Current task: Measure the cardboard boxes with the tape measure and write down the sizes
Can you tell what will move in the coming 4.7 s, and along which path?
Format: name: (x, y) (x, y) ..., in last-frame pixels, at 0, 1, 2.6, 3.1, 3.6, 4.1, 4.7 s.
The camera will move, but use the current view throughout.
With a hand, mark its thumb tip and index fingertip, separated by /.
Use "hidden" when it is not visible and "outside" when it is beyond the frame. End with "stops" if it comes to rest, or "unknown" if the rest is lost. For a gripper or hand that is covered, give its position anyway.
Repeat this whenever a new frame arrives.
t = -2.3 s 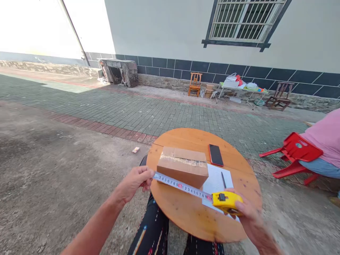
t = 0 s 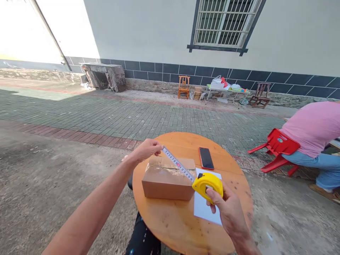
brown cardboard box: (168, 178) (168, 178) (170, 171) (167, 159) stops
yellow tape measure: (208, 187) (176, 221) (189, 200) (180, 183) (173, 180) (177, 172) (178, 185)
left hand: (163, 147)/(158, 152) (176, 161)/(172, 163) (152, 179)/(152, 185) (164, 146)/(163, 151) (171, 143)/(169, 141) (170, 144)/(168, 142) (172, 147)/(169, 150)
right hand: (206, 188)/(206, 185) (163, 222)/(179, 213) (190, 202)/(188, 190) (176, 185)/(181, 178) (167, 178)/(176, 178) (171, 168)/(179, 172) (171, 185)/(180, 181)

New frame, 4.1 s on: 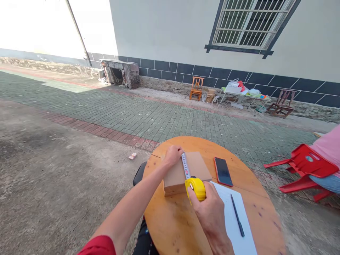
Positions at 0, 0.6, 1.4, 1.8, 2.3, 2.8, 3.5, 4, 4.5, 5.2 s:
brown cardboard box: (186, 172) (186, 172) (186, 172) (186, 172) (182, 178) (185, 178) (170, 180) stops
yellow tape measure: (195, 190) (197, 208) (198, 209) (210, 203) (193, 173) (185, 180) stops
black pen: (237, 215) (237, 215) (237, 215) (237, 215) (237, 215) (237, 215) (237, 215) (278, 243) outside (276, 247)
left hand: (184, 151)/(181, 148) (187, 155)/(183, 158) (181, 155)/(182, 160) (192, 174)/(196, 181) (160, 195)/(162, 189) (167, 187)/(161, 175) (144, 206)/(143, 198) outside outside outside/(243, 250)
right hand: (189, 185)/(197, 190) (190, 208)/(199, 202) (192, 208)/(201, 202) (206, 209)/(215, 198) (194, 182)/(192, 169) (204, 183)/(207, 169) (246, 219)/(241, 222) (274, 241)/(261, 231) outside (253, 229)/(247, 229)

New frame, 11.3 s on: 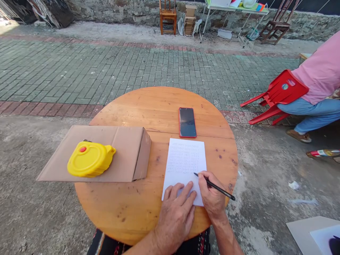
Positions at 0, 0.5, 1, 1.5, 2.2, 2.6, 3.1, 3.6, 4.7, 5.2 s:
black pen: (215, 186) (216, 187) (218, 187) (217, 187) (222, 188) (219, 187) (219, 187) (228, 188) (198, 173) (203, 173)
left hand: (190, 203)/(197, 194) (190, 204)/(196, 194) (190, 203)/(196, 194) (190, 203)/(196, 194) (190, 203)/(197, 195) (189, 203)/(197, 194) (189, 203)/(197, 195) (190, 204)/(197, 195) (165, 223)/(170, 210) (166, 221)/(170, 209)
right hand: (202, 174)/(199, 176) (203, 174)/(199, 178) (206, 175)/(202, 177) (206, 175)/(202, 177) (208, 176)/(205, 178) (207, 175)/(203, 176) (207, 175)/(203, 177) (215, 173)/(212, 170) (217, 186)/(208, 175) (209, 186)/(205, 182)

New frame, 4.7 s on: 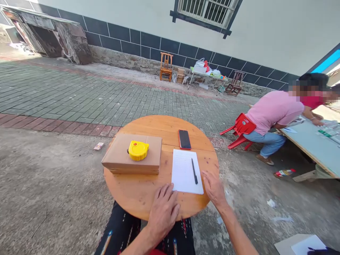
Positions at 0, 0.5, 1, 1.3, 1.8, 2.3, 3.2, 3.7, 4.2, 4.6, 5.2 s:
brown cardboard box: (133, 154) (133, 154) (133, 154) (133, 154) (133, 154) (133, 154) (133, 154) (136, 156) (146, 171) stops
yellow tape measure: (138, 150) (138, 150) (138, 150) (138, 150) (138, 150) (138, 150) (138, 150) (148, 150) (191, 167) (192, 169) (165, 225)
black pen: (194, 171) (198, 169) (208, 171) (210, 171) (196, 172) (191, 172) stops
left hand: (175, 203)/(179, 194) (175, 203)/(178, 193) (175, 203)/(178, 193) (175, 203)/(178, 193) (175, 203)/(178, 193) (175, 204)/(178, 193) (125, 197)/(127, 183) (115, 152)/(119, 147) (117, 188)/(114, 176) (122, 189)/(118, 178) (146, 222)/(140, 234)
right hand: (207, 177)/(201, 172) (202, 179)/(200, 178) (208, 175)/(207, 172) (210, 177)/(208, 179) (199, 178)/(198, 175) (204, 180)/(201, 177) (183, 174)/(183, 169) (142, 156)/(151, 144) (196, 169)/(188, 158) (199, 170)/(192, 161) (175, 234)/(162, 212)

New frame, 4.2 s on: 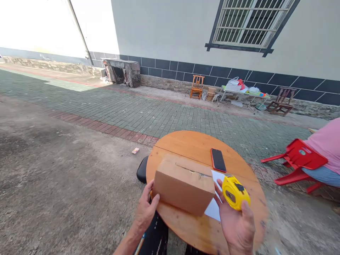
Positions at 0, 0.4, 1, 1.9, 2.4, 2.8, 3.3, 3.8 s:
yellow tape measure: (235, 193) (236, 196) (212, 248) (228, 210) (223, 172) (225, 171) (232, 174) (232, 177)
left hand: (158, 194)/(155, 182) (161, 195)/(157, 184) (194, 235)/(184, 248) (163, 187)/(158, 194) (165, 162)/(159, 166) (168, 163)/(162, 166) (169, 163)/(162, 166) (171, 165)/(163, 168)
right hand: (243, 197)/(230, 181) (247, 200)/(235, 186) outside/(205, 234) (223, 217)/(221, 200) (221, 175)/(222, 169) (224, 174)/(224, 167) (231, 179)/(230, 172) (232, 181)/(229, 174)

